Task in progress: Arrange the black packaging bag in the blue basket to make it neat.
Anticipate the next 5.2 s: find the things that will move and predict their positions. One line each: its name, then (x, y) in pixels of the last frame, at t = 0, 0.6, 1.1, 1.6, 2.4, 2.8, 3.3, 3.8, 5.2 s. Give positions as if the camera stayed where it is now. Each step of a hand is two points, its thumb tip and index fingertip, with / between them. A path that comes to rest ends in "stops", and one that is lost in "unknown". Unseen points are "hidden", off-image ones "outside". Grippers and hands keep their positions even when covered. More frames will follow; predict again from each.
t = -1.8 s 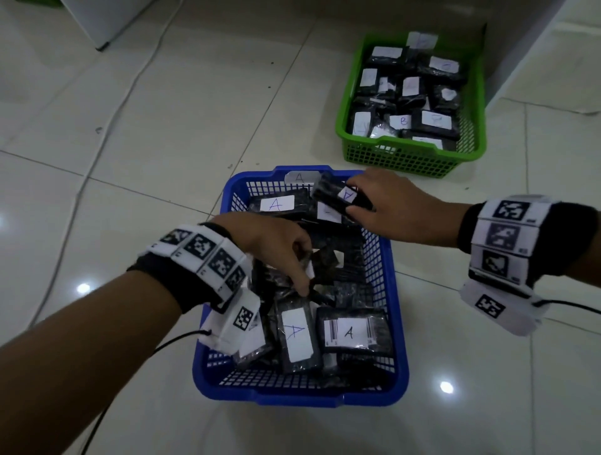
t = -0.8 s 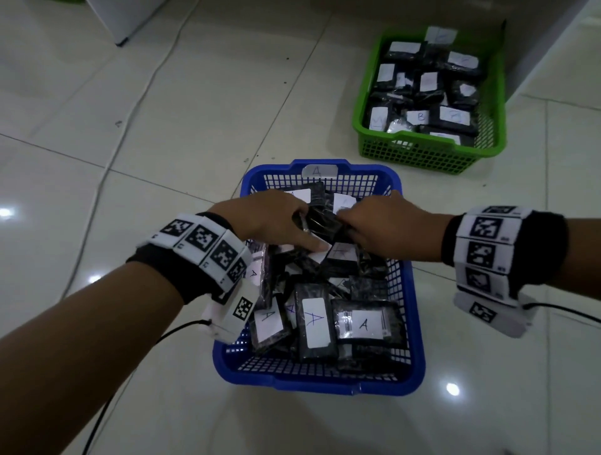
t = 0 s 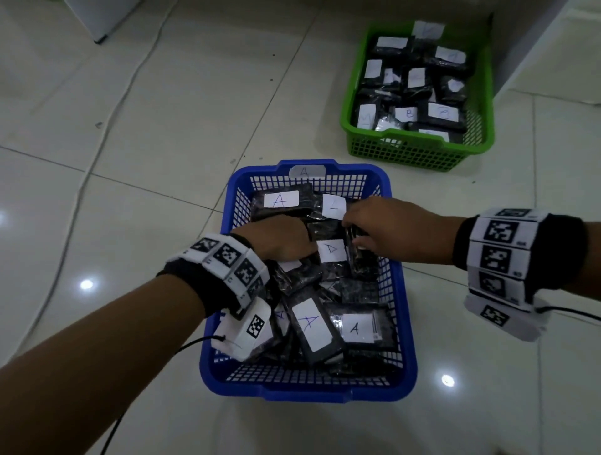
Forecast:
black packet with A label: hidden (284, 251) (246, 192) (246, 198) (249, 255) (261, 259) (264, 256) hidden (283, 270)
left hand: (316, 246)/(295, 254) (288, 274)/(286, 233) (220, 181)/(227, 180) (223, 188)/(227, 184) (255, 285)/(256, 249) (254, 288)/(254, 265) (265, 297)/(257, 266) (291, 264)/(283, 260) (292, 236)/(289, 238)
right hand: (353, 241)/(351, 231) (313, 265)/(321, 273) (240, 285)/(251, 258) (246, 301)/(245, 252) (297, 282)/(299, 242) (321, 275)/(327, 240) (319, 274)/(330, 242) (323, 285)/(331, 245) (337, 307)/(315, 258)

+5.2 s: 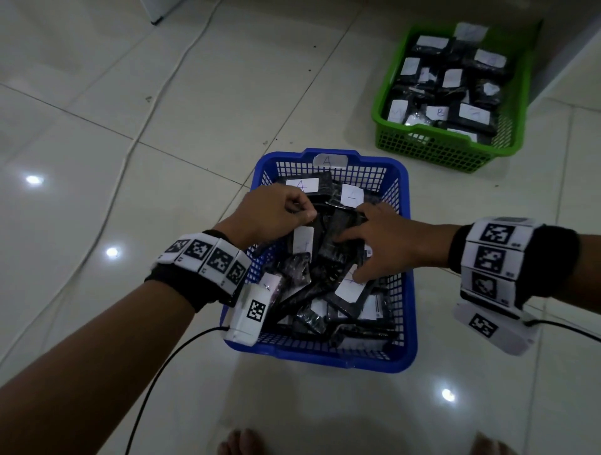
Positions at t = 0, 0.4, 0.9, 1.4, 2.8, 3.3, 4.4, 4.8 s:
black packet with A label: (302, 241) (289, 188) (290, 228) hidden (279, 241) (280, 235) (279, 244) (280, 227)
black packet with striped A label: hidden hidden hidden hidden hidden (336, 234) (325, 234) (301, 236)
left hand: (314, 212)/(311, 213) (266, 147)/(279, 158) (304, 231)/(275, 225) (301, 228)/(284, 214) (301, 292)/(284, 285) (282, 201)/(289, 194) (271, 268)/(270, 217) (282, 238)/(271, 212)
right hand: (347, 279)/(332, 235) (354, 286)/(335, 247) (327, 288)/(294, 239) (317, 309)/(289, 269) (343, 332)/(343, 303) (311, 274)/(322, 224) (306, 281)/(309, 204) (279, 276)/(295, 209)

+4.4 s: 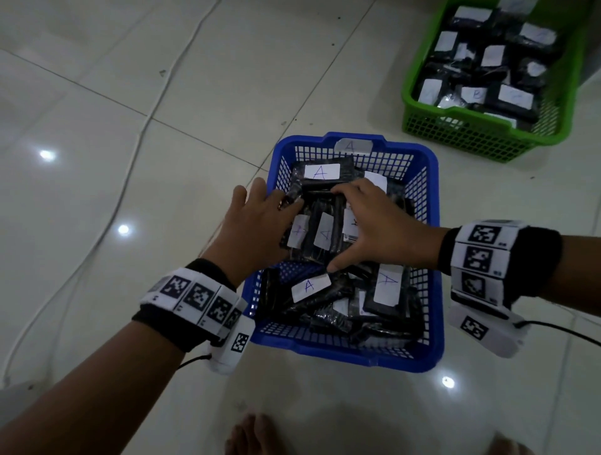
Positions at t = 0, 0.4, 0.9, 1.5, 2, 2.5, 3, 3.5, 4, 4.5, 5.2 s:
black packet with A label: (298, 231) (298, 213) (297, 219) (294, 227) stops
black packet with A label: (312, 288) (312, 288) (312, 288) (312, 288) (312, 288) (312, 288) (310, 290) (325, 232) (343, 230) stops
black packet with A label: hidden hidden hidden hidden hidden (303, 229) (261, 211) (252, 198) (260, 222) (283, 267) (312, 270)
shiny black packet with A label: hidden hidden hidden hidden hidden hidden hidden hidden (315, 276) (358, 245) (347, 297)
black packet with striped A label: (349, 223) (321, 223) (318, 231) (329, 226) (323, 231) stops
left hand: (289, 256)/(289, 203) (303, 226)/(291, 198) (329, 260)/(329, 212) (311, 211)/(323, 200) (291, 287)/(289, 259) (292, 225)/(286, 207) (248, 207)/(243, 193) (230, 195)/(234, 185) (242, 216)/(238, 212) (267, 254)/(285, 241) (296, 255)/(300, 245)
right hand: (328, 272)/(332, 191) (299, 265)/(316, 196) (336, 256)/(340, 206) (371, 239)/(350, 204) (370, 230)/(352, 219) (333, 212)/(334, 214) (311, 320)/(299, 283) (293, 283)/(282, 271) (313, 272)/(318, 269) (340, 226)/(355, 243) (337, 327)/(349, 303)

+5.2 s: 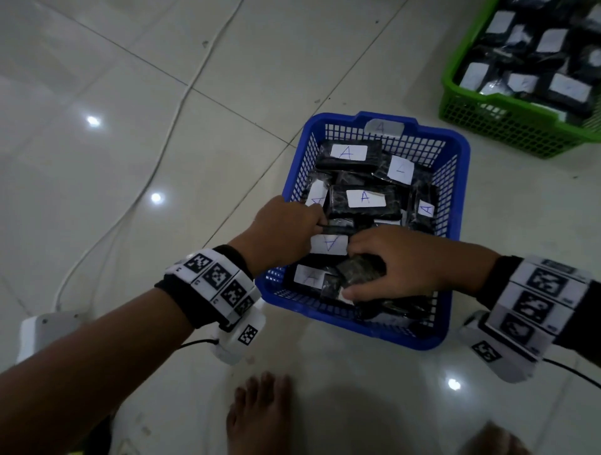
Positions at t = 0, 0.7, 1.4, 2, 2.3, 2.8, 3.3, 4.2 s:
black packet with A label: (329, 244) (315, 247) stops
black packet with A label: (349, 265) (349, 265) (349, 265) (349, 265) (349, 265) (349, 265) (314, 257) (315, 276)
shiny black packet with A label: (359, 269) (352, 245) (356, 220) (357, 235) (352, 230) (320, 182) (297, 154) (327, 236)
left hand: (315, 229)/(320, 220) (312, 236)/(308, 232) (312, 230)/(307, 234) (317, 260)/(310, 230) (316, 224)/(314, 221) (309, 182)/(312, 173) (284, 151)/(283, 143) (317, 230)/(325, 217)
right hand: (345, 294)/(360, 277) (348, 231)/(357, 243) (364, 207)/(379, 224) (356, 216)/(372, 235) (353, 215)/(365, 229) (354, 221)/(354, 217) (300, 233)/(307, 225) (350, 291)/(369, 287)

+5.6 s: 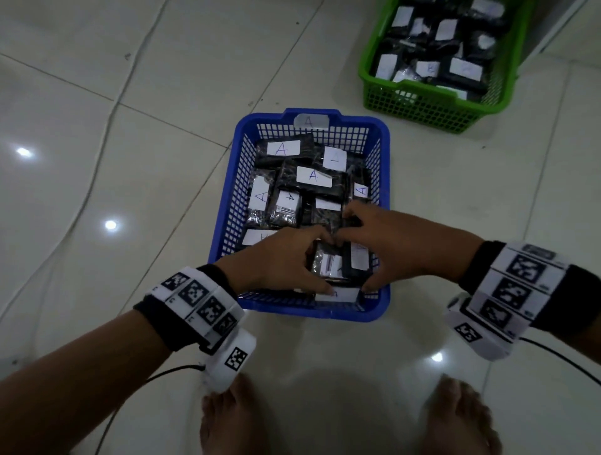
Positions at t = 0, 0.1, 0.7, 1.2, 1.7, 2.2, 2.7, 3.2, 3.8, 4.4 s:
black packet with long A label: (358, 257) (362, 252) (344, 219) (312, 233) (322, 225) (326, 217) hidden hidden hidden hidden
black packet with barcode and A label: (328, 264) (333, 261) (282, 185) (280, 189) (272, 190) (272, 190) (272, 190) (272, 190) (268, 193) (264, 195)
shiny black packet with A label: hidden hidden (285, 210) (280, 211) (269, 214) (256, 217) stops
wide black packet with A label: hidden hidden (344, 264) (344, 264) (339, 275) (367, 245) (378, 222) (357, 258) (332, 279) (330, 281)
black packet with A label: hidden hidden hidden hidden hidden hidden (309, 226) (320, 214) (320, 222) (320, 231)
left hand: (336, 294)/(338, 247) (332, 284)/(335, 244) (274, 204)/(276, 173) (277, 211)/(283, 181) (298, 246)/(306, 240) (317, 262)/(320, 252) (345, 280)/(338, 263) (318, 228)/(325, 204) (302, 224)/(315, 219) (283, 207)/(284, 197)
right hand: (366, 298)/(339, 246) (365, 290)/(348, 244) (354, 223)/(356, 214) (337, 243)/(337, 229) (355, 299)/(332, 273) (371, 252)/(363, 229) (382, 223)/(367, 197) (359, 252)/(339, 241) (333, 269)/(322, 260) (324, 274)/(350, 271)

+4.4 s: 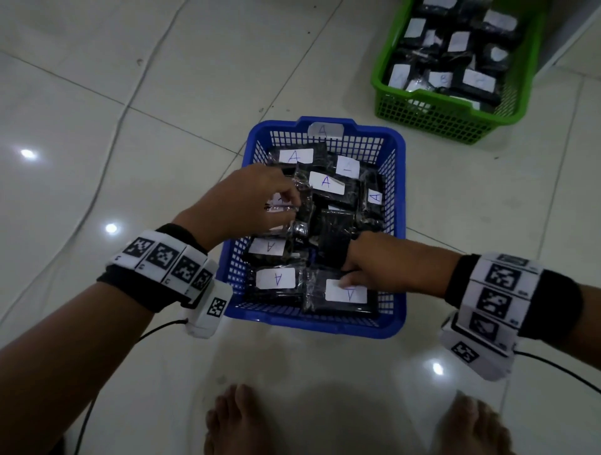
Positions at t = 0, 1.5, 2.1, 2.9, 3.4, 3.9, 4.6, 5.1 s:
black packet with barcode and A label: (282, 202) (294, 190) (293, 202) (290, 197) (302, 217) (342, 256) stops
shiny black packet with A label: (276, 225) (276, 225) (276, 225) (276, 225) (276, 225) (276, 225) (276, 217) (311, 224)
black packet with A label: (333, 239) (322, 252) (340, 248) (339, 248) (334, 249) hidden hidden hidden
left hand: (296, 215)/(297, 204) (314, 241)/(321, 232) (305, 208)/(302, 185) (287, 177)/(295, 176) (299, 191)/(308, 197) (354, 243)/(347, 227) (281, 225)/(285, 206) (313, 221)/(324, 211)
right hand: (337, 284)/(363, 282) (390, 186)/(377, 182) (358, 251)/(362, 233) (362, 257)/(371, 247) (374, 267)/(374, 259) (374, 229)/(366, 232) (334, 219)/(338, 193) (343, 211)/(336, 182)

